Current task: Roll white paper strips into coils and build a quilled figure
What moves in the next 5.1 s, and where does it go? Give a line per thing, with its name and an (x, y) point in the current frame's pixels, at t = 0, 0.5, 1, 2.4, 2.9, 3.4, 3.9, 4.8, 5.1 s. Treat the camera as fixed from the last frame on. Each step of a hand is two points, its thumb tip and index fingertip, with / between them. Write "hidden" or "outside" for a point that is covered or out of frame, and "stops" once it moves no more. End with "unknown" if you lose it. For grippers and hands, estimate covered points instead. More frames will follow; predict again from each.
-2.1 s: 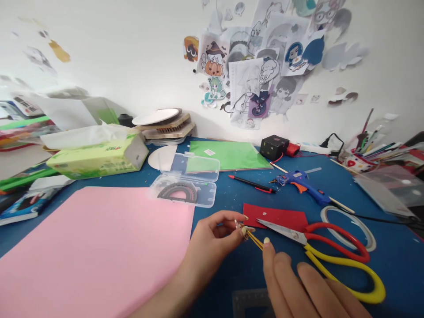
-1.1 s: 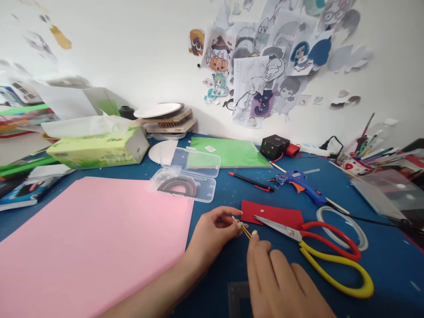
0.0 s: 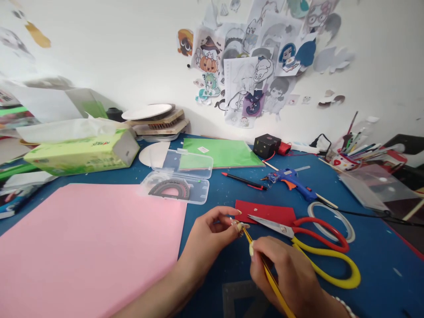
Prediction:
white quilled paper figure: (240, 225) (240, 226) (240, 225) (248, 244) (268, 263) (269, 273) (273, 277) (252, 234) (255, 234)
yellow tweezers: (268, 273) (267, 274) (251, 244) (306, 268) (283, 243) (278, 248) (280, 247) (267, 240) (258, 234)
left hand: (247, 225)/(240, 216) (246, 226)/(241, 218) (244, 226)/(242, 214) (239, 236)/(257, 229) (256, 270)/(262, 254) (266, 271)/(265, 273) (270, 273)/(268, 280) (251, 236)/(241, 241) (254, 235)/(243, 244)
right hand: (259, 250)/(251, 245) (261, 258)/(250, 255) (262, 264)/(247, 255) (270, 249)/(270, 255) (272, 227)/(279, 250) (267, 232)/(269, 252) (271, 221)/(270, 248) (266, 229)/(254, 221) (264, 250)/(266, 232)

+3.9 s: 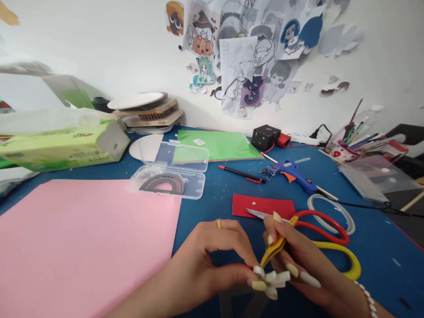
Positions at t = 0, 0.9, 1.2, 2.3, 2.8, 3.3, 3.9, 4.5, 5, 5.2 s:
white quilled paper figure: (272, 280) (249, 232) (253, 232) (268, 263) (269, 266) (270, 269) (258, 250) (256, 264) (249, 244) (248, 237)
yellow tweezers: (279, 243) (265, 236) (255, 231) stops
left hand: (270, 277)/(267, 282) (248, 234)/(237, 240) (252, 233)/(239, 242) (268, 277)/(266, 274) (266, 286)/(263, 275) (271, 279)/(266, 283) (265, 247)/(256, 237) (266, 257)/(261, 266) (262, 240)/(252, 241) (254, 231)/(249, 235)
right hand: (270, 216)/(268, 244) (264, 224)/(252, 216) (263, 249)/(265, 229) (268, 288)/(280, 267) (273, 296)/(279, 274) (280, 286)/(277, 281) (267, 259)/(262, 256) (265, 271)/(261, 270) (255, 254)/(261, 246) (254, 240)/(252, 241)

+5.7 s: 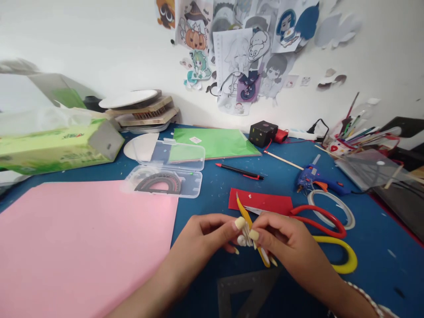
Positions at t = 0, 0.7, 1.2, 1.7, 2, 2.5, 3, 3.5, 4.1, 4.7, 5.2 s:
white quilled paper figure: (246, 235) (245, 224) (250, 241) (251, 261) (249, 251) (255, 243) (255, 240) (237, 253) (233, 248) (240, 236) (247, 232)
left hand: (248, 226)/(250, 236) (255, 234)/(255, 245) (259, 258)/(258, 271) (257, 279)/(259, 291) (256, 271)/(256, 282) (252, 253)/(253, 248) (246, 252)/(253, 248) (218, 210)/(223, 224) (213, 248)/(221, 245) (225, 235)/(232, 229) (245, 256)/(247, 217)
right hand: (248, 233)/(252, 244) (260, 218)/(257, 234) (252, 245)/(257, 252) (254, 264)/(258, 271) (259, 239)/(250, 239) (265, 230)/(265, 233) (264, 228)/(260, 230) (239, 241)/(237, 246) (251, 251)/(249, 242) (249, 242)/(246, 239) (258, 240)/(255, 235)

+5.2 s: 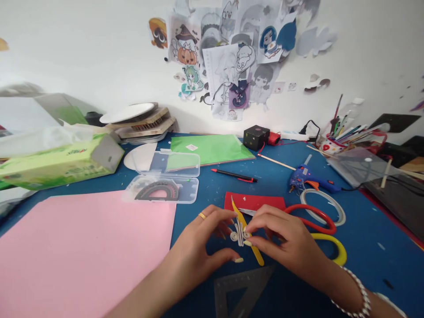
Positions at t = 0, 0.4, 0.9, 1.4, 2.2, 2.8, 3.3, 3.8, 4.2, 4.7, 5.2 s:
white quilled paper figure: (239, 233) (238, 242) (239, 243) (240, 243) (242, 244) (242, 243) (243, 246) stops
left hand: (238, 256)/(239, 219) (238, 253)/(244, 225) (238, 255)/(246, 226) (240, 256)/(245, 224) (238, 254)/(244, 229) (238, 253)/(235, 236) (239, 257)/(236, 255) (240, 261)/(239, 256) (240, 260)/(239, 256) (240, 260)/(238, 258) (245, 267)/(238, 252)
right hand: (250, 239)/(247, 236) (248, 248)/(245, 243) (249, 249)/(246, 245) (249, 248)/(249, 243) (252, 249)/(249, 246) (252, 250)/(250, 244) (252, 251)/(250, 247) (254, 254)/(251, 251) (254, 256)/(251, 250) (254, 256)/(250, 253) (256, 253)/(253, 250)

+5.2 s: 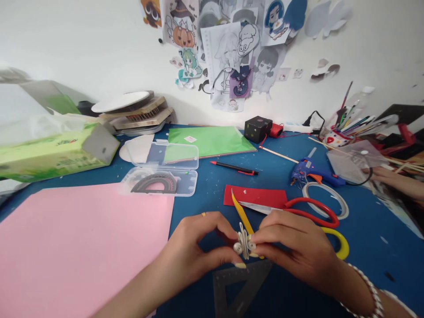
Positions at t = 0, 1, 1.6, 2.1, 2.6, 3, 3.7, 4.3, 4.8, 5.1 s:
white quilled paper figure: (244, 243) (236, 249) (236, 263) (235, 235) (233, 244) (228, 243) (231, 244) (237, 241) (241, 231) (241, 230)
left hand: (245, 262)/(238, 247) (246, 237)/(235, 240) (249, 251)/(238, 252) (239, 227)/(235, 232) (240, 233)/(233, 239) (226, 225)/(225, 229) (228, 261)/(224, 243) (232, 248)/(239, 241) (236, 239)/(236, 219) (239, 246)/(239, 220)
right hand: (257, 249)/(253, 245) (247, 253)/(247, 242) (245, 264)/(246, 266) (241, 240)/(244, 243) (238, 242)/(243, 256) (265, 201)/(261, 216) (252, 226)/(246, 221) (248, 232)/(243, 220) (255, 232)/(253, 235) (257, 232)/(254, 234)

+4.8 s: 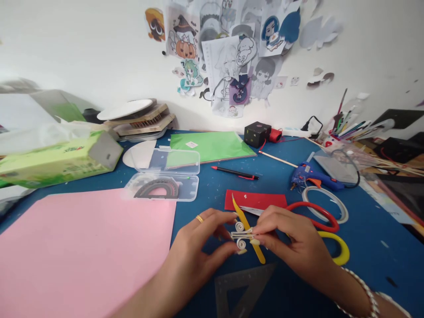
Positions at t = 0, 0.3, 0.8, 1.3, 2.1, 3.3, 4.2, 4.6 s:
white quilled paper figure: (242, 235) (243, 234) (242, 236) (242, 238) (241, 230) (243, 241) (244, 245) (244, 249)
left hand: (238, 243)/(237, 223) (241, 250)/(240, 224) (238, 250)/(238, 229) (243, 239)/(243, 248) (232, 243)/(235, 236) (229, 240)/(242, 241) (242, 246)/(245, 257) (243, 251)/(240, 262)
right hand: (256, 236)/(254, 239) (258, 236)/(255, 238) (257, 242)/(255, 244) (258, 242)/(255, 243) (255, 231)/(254, 232) (254, 247)/(251, 238) (256, 250)/(253, 243) (254, 254)/(251, 245)

